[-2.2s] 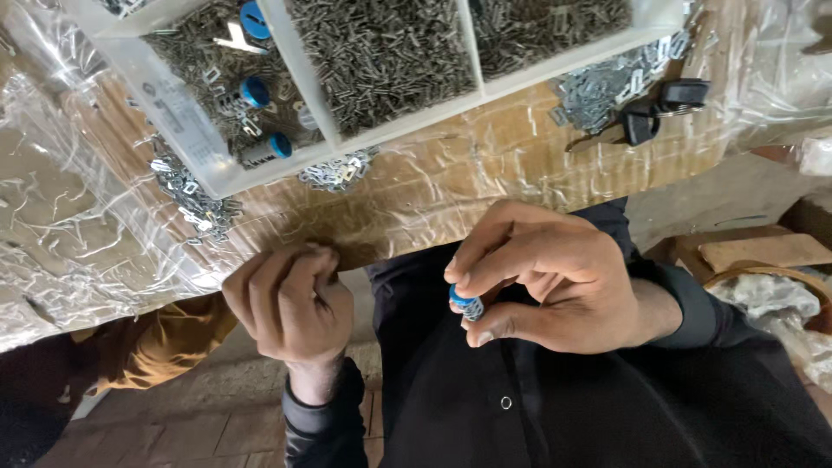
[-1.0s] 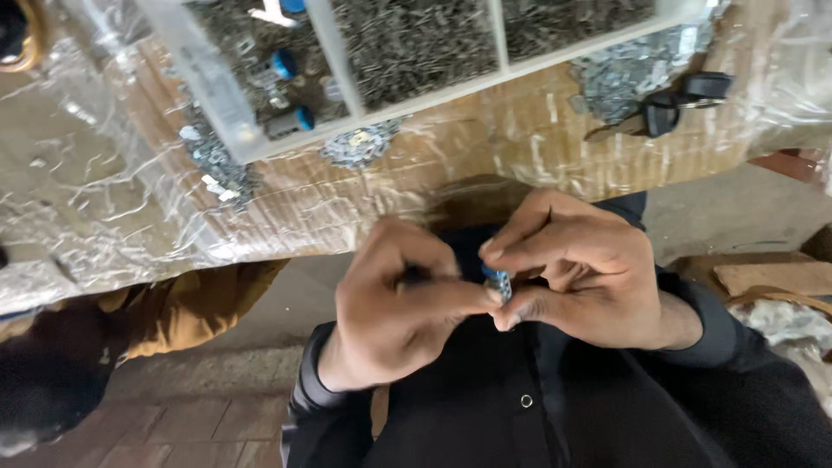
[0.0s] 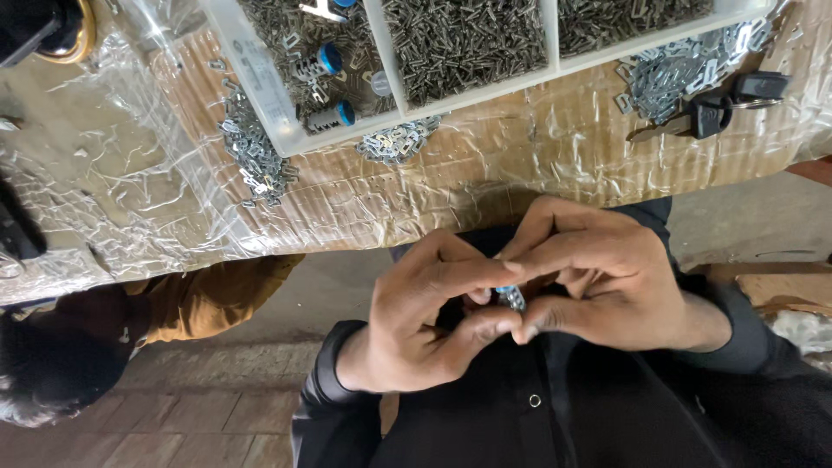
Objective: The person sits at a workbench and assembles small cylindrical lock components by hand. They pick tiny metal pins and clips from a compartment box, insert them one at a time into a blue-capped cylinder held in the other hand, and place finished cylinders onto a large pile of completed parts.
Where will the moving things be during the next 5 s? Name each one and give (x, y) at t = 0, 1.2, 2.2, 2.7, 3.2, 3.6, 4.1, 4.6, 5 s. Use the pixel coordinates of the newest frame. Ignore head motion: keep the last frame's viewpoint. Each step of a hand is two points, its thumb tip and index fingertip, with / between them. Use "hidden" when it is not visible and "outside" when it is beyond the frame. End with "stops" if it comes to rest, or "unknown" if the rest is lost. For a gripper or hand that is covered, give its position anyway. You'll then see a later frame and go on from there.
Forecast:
blue-capped lock cylinder: (510, 296) (549, 257) (565, 261) (733, 230) (564, 267) (519, 298) (526, 305) (531, 311) (549, 275)
bunch of black-headed keys: (725, 107) (725, 107) (725, 107) (725, 107) (459, 263) (461, 320) (495, 343) (506, 382) (463, 290)
left hand: (508, 328)/(501, 274) (438, 249)/(433, 247) (562, 291)/(569, 279) (682, 201)/(707, 153) (508, 274)/(488, 246) (507, 307)/(473, 295) (500, 315)/(505, 297) (522, 344)/(524, 333) (492, 280)/(471, 268)
right hand: (532, 324)/(517, 274) (555, 285)/(555, 230) (573, 287)/(564, 242) (707, 258)/(728, 238) (571, 255)/(573, 230) (524, 292)/(527, 277) (529, 292)/(522, 272) (541, 303)/(534, 293) (541, 276)/(555, 247)

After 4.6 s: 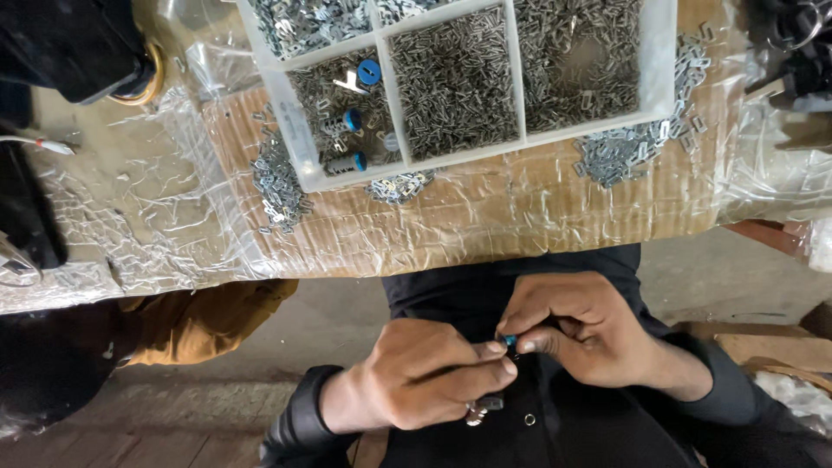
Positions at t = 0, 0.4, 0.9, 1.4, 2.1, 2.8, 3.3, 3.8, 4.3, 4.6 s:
blue-capped lock cylinder: (510, 343) (524, 308) (513, 227) (510, 227) (506, 226) hidden hidden (504, 227) stops
bunch of black-headed keys: (484, 404) (449, 318) (465, 265) (499, 260) (519, 275) (508, 236) (498, 254) (498, 256) hidden hidden
left hand: (499, 370)/(501, 358) (475, 311)/(457, 299) (468, 273)/(469, 247) (507, 263)/(490, 254) (524, 252)/(516, 261) (499, 237)/(488, 233) (499, 250)/(486, 249) (491, 268)/(487, 253) (491, 258)/(497, 248) (491, 260)/(495, 249)
right hand: (518, 336)/(512, 326) (518, 309)/(529, 284) (522, 240)/(524, 223) (523, 247)/(513, 222) (528, 255)/(519, 223) (533, 222)/(520, 209) (523, 240)/(513, 222) (512, 241)/(515, 225) stops

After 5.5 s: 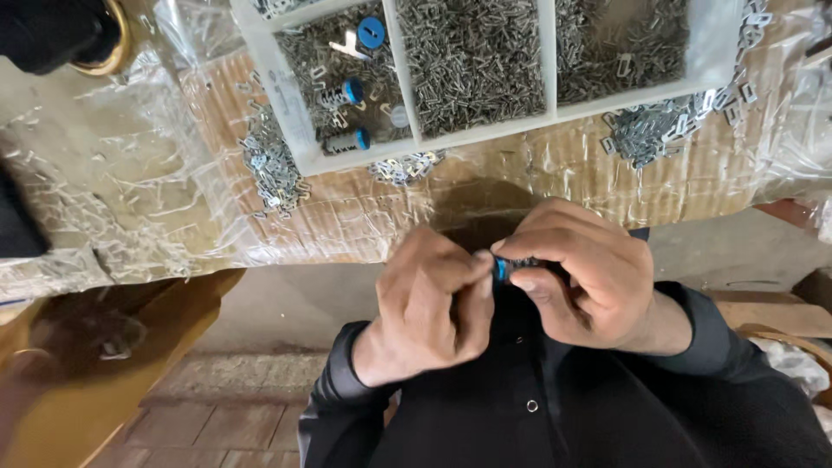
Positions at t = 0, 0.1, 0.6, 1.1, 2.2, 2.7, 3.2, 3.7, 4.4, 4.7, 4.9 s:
blue-capped lock cylinder: (512, 268) (504, 278) (495, 289) hidden (556, 24) (542, 45) (530, 76) (551, 15) (521, 58) (527, 48) (521, 61)
left hand: (484, 270)/(482, 266) (483, 281)/(475, 279) (451, 284)/(440, 285) (538, 446)/(498, 371) (473, 33)/(474, 22) (492, 64)/(486, 42) (478, 99)/(445, 71) (480, 62)/(455, 46) (503, 65)/(481, 54) (510, 73)/(487, 49) (504, 86)/(475, 68)
right hand: (511, 269)/(512, 247) (505, 276)/(506, 254) (499, 294)/(500, 273) (534, 375)/(529, 278) (596, 5)/outside (542, 83)/outside (533, 104)/(554, 37) (564, 52)/outside (550, 60)/(533, 21) (539, 53)/(535, 8) (544, 64)/(531, 28)

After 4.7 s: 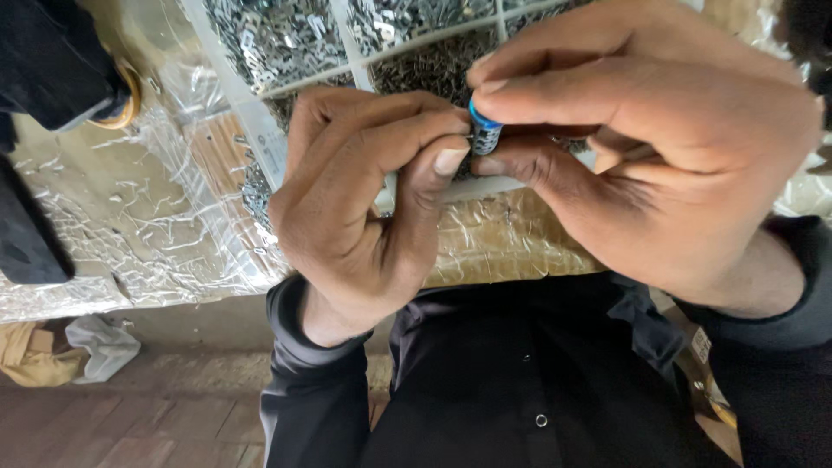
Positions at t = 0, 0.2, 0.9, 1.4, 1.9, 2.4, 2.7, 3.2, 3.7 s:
blue-capped lock cylinder: (485, 127) (481, 136) (501, 97) (503, 104) (509, 98) (501, 125) (494, 111) (503, 111) (503, 114)
left hand: (473, 146)/(450, 124) (469, 154)/(442, 139) (472, 132)/(457, 114) (450, 128)/(432, 116) (453, 111)/(439, 95) (475, 156)/(454, 132) (476, 120)/(440, 106) (462, 140)/(437, 118) (452, 144)/(425, 122)
right hand: (497, 130)/(488, 96) (504, 137)/(487, 111) (520, 119)/(528, 50) (518, 143)/(521, 59) (521, 128)/(533, 49) (525, 151)/(537, 86) (509, 122)/(504, 62) (523, 134)/(535, 59) (522, 133)/(541, 67)

